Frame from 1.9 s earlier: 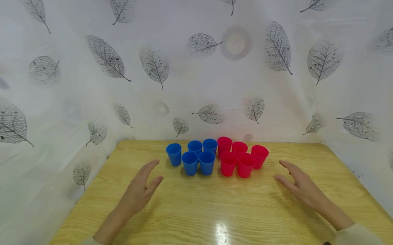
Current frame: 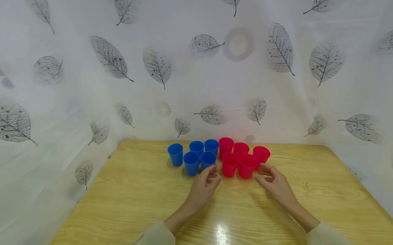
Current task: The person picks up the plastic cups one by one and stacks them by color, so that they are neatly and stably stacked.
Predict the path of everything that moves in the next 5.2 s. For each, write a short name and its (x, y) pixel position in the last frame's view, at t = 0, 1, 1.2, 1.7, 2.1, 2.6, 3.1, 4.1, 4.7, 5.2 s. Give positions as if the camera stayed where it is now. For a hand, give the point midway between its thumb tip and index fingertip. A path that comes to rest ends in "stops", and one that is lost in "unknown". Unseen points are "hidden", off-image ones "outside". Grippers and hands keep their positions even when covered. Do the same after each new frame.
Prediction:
red plastic cup: (230, 165) (230, 165) (230, 165) (229, 164) (230, 163) (231, 166) (232, 172) (226, 191) (224, 204) (222, 216)
red plastic cup: (247, 166) (247, 166) (247, 166) (247, 166) (247, 166) (248, 167) (250, 172) (248, 180) stops
left hand: (219, 171) (226, 165) (227, 163) (228, 160) (230, 159) (233, 162) (234, 167) (229, 188) (227, 203) (226, 215)
right hand: (257, 170) (250, 167) (249, 167) (248, 166) (248, 165) (249, 165) (248, 171) (245, 178) stops

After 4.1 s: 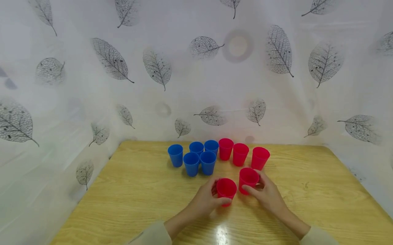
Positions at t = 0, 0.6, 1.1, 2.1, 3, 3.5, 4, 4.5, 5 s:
red plastic cup: (226, 192) (224, 205) (222, 216) (220, 214) (219, 211) (218, 214) stops
red plastic cup: (248, 181) (248, 182) (248, 182) (250, 178) (245, 178) (228, 191) (225, 195) (224, 198) (223, 199)
left hand: (229, 189) (227, 204) (226, 216) (223, 214) (221, 210) stops
right hand: (245, 179) (245, 179) (245, 179) (247, 176) (242, 177) (225, 188) (222, 193) (220, 194) (220, 196)

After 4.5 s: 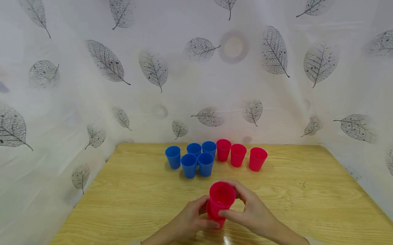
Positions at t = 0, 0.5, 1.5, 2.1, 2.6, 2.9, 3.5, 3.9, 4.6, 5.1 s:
red plastic cup: (216, 218) (216, 218) (215, 209) (214, 203) (214, 203) (214, 203) (215, 201) (215, 199) stops
red plastic cup: (222, 199) (221, 200) (216, 202) (214, 196) (214, 196) (214, 196) (215, 194) (216, 193) stops
left hand: (220, 212) (221, 212) (219, 204) (216, 198) (216, 198) (216, 198) (217, 196) (218, 194) stops
right hand: (218, 196) (218, 198) (240, 177) (269, 159) (266, 156) (261, 156) (258, 154) (256, 155) (257, 155) (252, 158)

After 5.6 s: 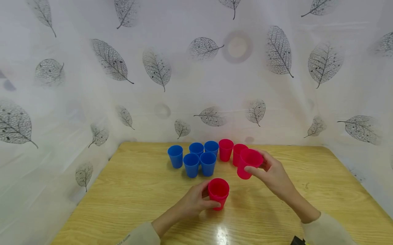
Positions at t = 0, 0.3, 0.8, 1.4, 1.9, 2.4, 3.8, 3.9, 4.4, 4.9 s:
red plastic cup: (249, 163) (247, 165) (241, 165) (224, 170) (222, 174) (224, 178) (219, 187) stops
right hand: (247, 160) (245, 161) (238, 160) (221, 166) (219, 169) (221, 173) (228, 174) (231, 173) (246, 167) (256, 160)

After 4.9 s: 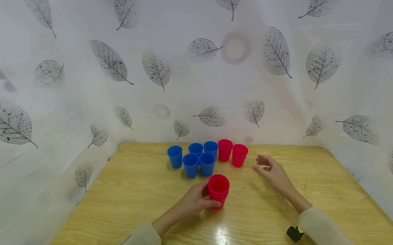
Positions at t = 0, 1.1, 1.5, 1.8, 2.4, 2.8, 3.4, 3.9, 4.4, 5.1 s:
red plastic cup: (239, 155) (239, 155) (239, 156) (239, 156) (240, 156) (245, 158) (248, 164) (248, 166) (246, 167) (237, 170)
right hand: (255, 160) (245, 154) (240, 152) (238, 152) (238, 153) (244, 154) (245, 160) (246, 163) (242, 164) (232, 165)

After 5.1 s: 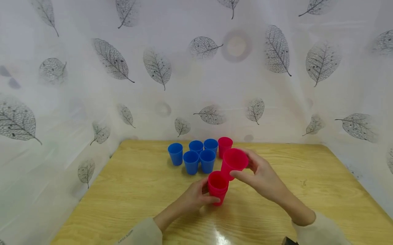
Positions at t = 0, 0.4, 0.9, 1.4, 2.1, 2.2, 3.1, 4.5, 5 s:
red plastic cup: (234, 164) (225, 167) (223, 169) (223, 172) (218, 180) stops
right hand: (232, 162) (222, 165) (220, 166) (220, 169) (224, 169) (226, 168) (238, 160) (232, 147) (228, 145)

